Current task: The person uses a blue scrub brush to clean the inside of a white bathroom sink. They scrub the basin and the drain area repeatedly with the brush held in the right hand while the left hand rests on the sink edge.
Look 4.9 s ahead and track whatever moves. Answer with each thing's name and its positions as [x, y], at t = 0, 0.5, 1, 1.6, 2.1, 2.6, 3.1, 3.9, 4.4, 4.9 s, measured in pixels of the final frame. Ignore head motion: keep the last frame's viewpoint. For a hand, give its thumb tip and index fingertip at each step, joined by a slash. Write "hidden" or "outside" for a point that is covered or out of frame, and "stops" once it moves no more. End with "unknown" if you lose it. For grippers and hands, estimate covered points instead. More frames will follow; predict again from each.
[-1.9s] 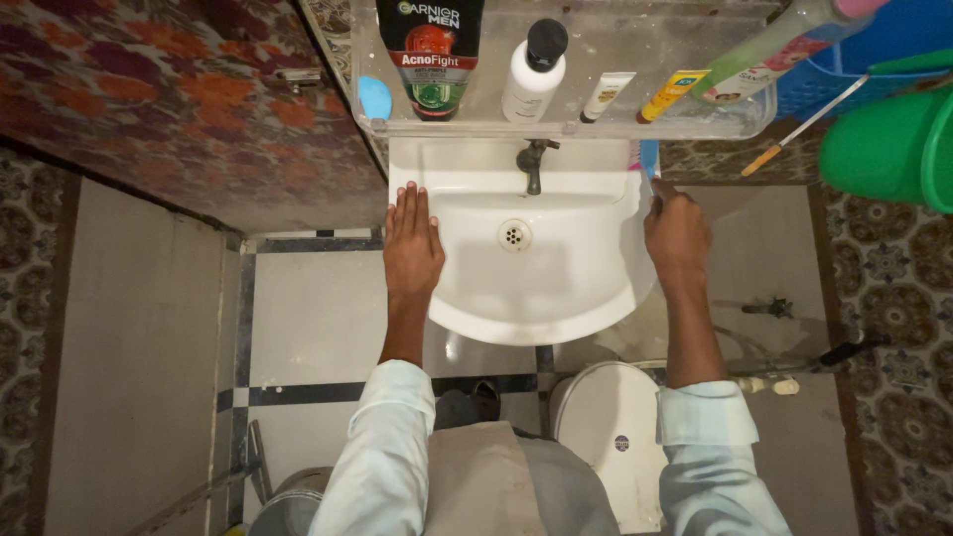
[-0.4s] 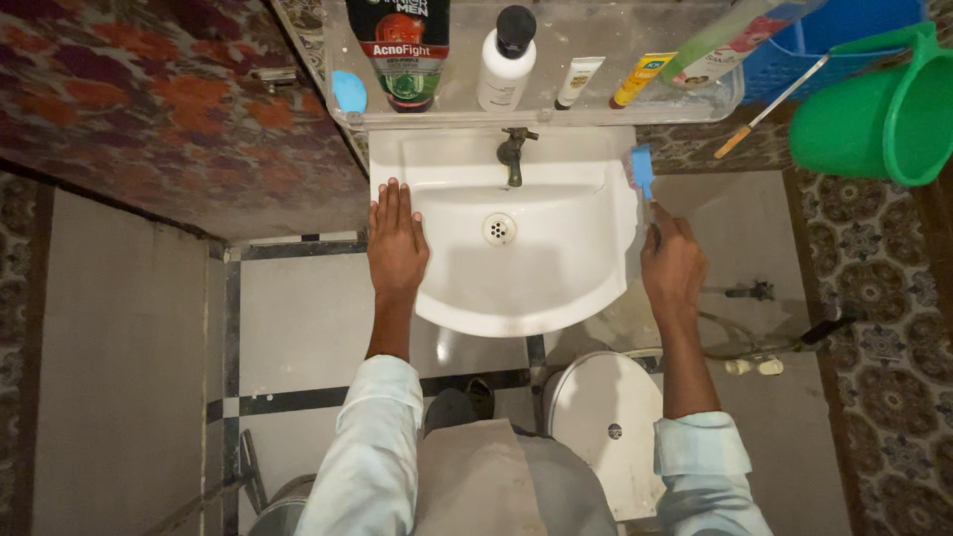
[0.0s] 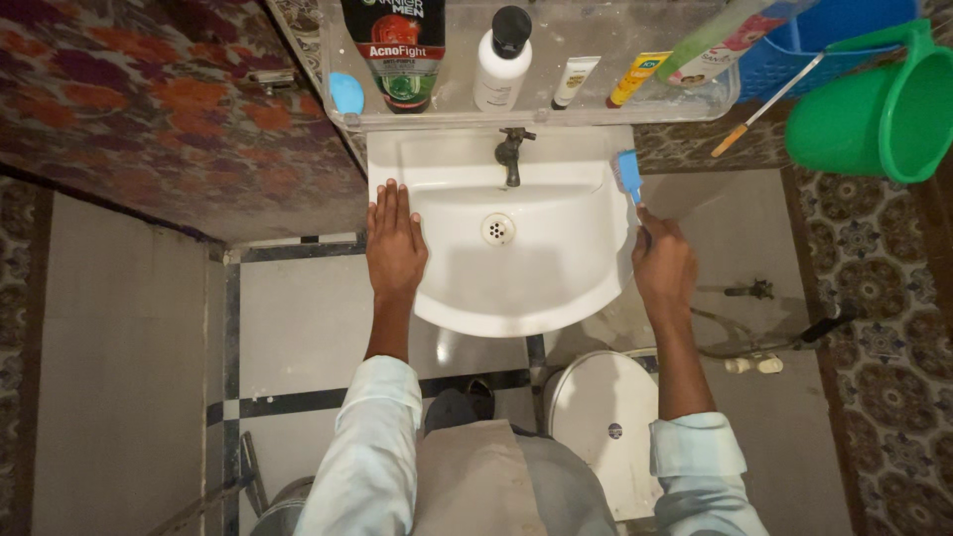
blue scrub brush: [634, 197] [635, 207] [636, 220] [637, 232] [638, 249] [640, 265] [642, 274] [642, 246] [643, 222] [637, 199]
right hand: [642, 232]/[641, 207] [638, 239]/[639, 215] [641, 251]/[643, 228] [641, 261]/[643, 238] [641, 277]/[644, 257] [643, 292]/[648, 269] [647, 308]/[653, 286] [657, 276]/[655, 253] [653, 253]/[655, 233] [648, 224]/[649, 205]

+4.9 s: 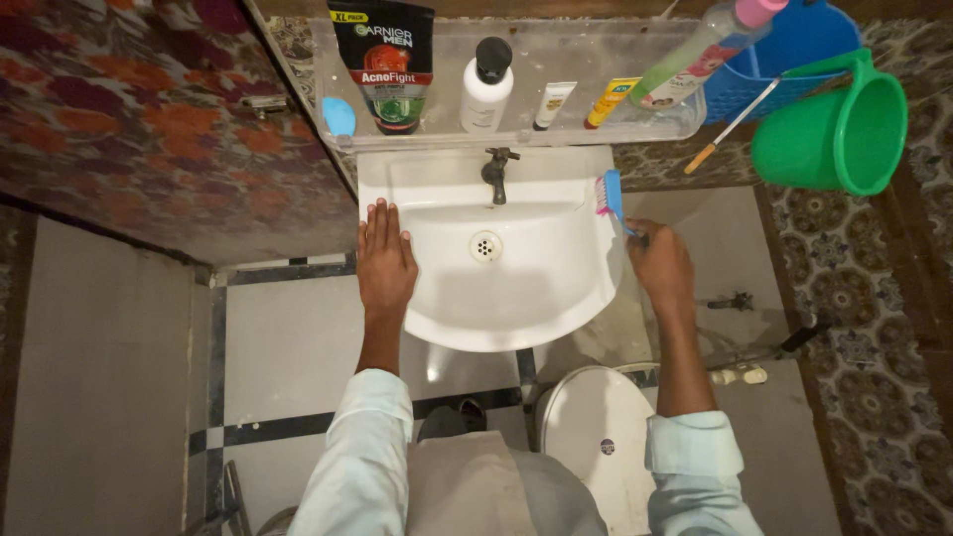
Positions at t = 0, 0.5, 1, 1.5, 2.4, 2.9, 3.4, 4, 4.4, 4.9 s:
blue scrub brush: [619, 214] [615, 189] [615, 176] [622, 180] [619, 216] [621, 240] [627, 259] [624, 282] [602, 267] [569, 217]
right hand: [631, 237]/[631, 219] [623, 213]/[625, 197] [622, 200]/[625, 179] [627, 202]/[629, 184] [631, 240]/[630, 223] [632, 263]/[630, 245] [636, 284]/[637, 267] [634, 311]/[635, 290] [608, 309]/[621, 283] [572, 259]/[579, 231]

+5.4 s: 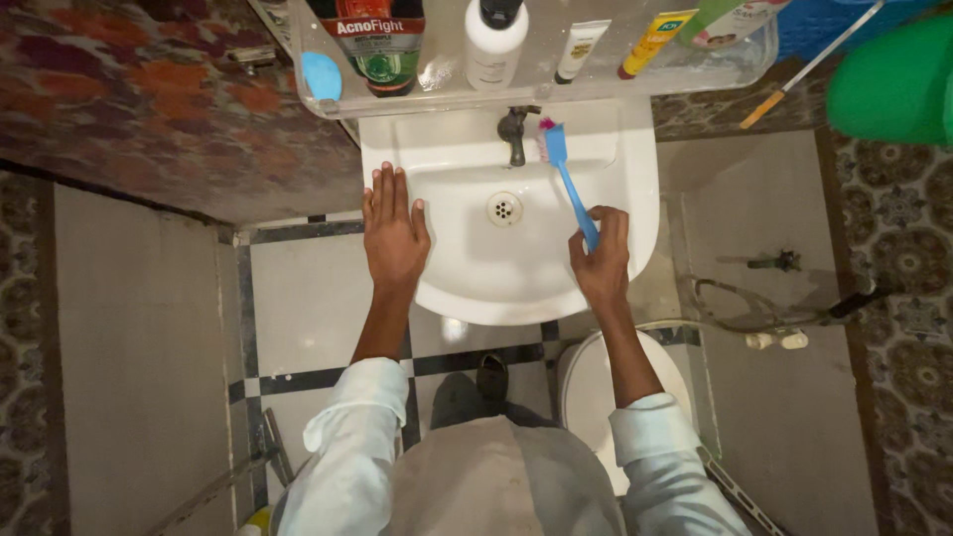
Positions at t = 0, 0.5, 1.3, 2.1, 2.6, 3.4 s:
blue scrub brush: [567, 180] [550, 176] [589, 158] [571, 158] [565, 156] [608, 153]
right hand: [583, 230]/[592, 210] [562, 232]/[566, 206] [587, 222]/[597, 188] [580, 220]/[583, 187] [577, 221]/[577, 184] [596, 218]/[608, 181]

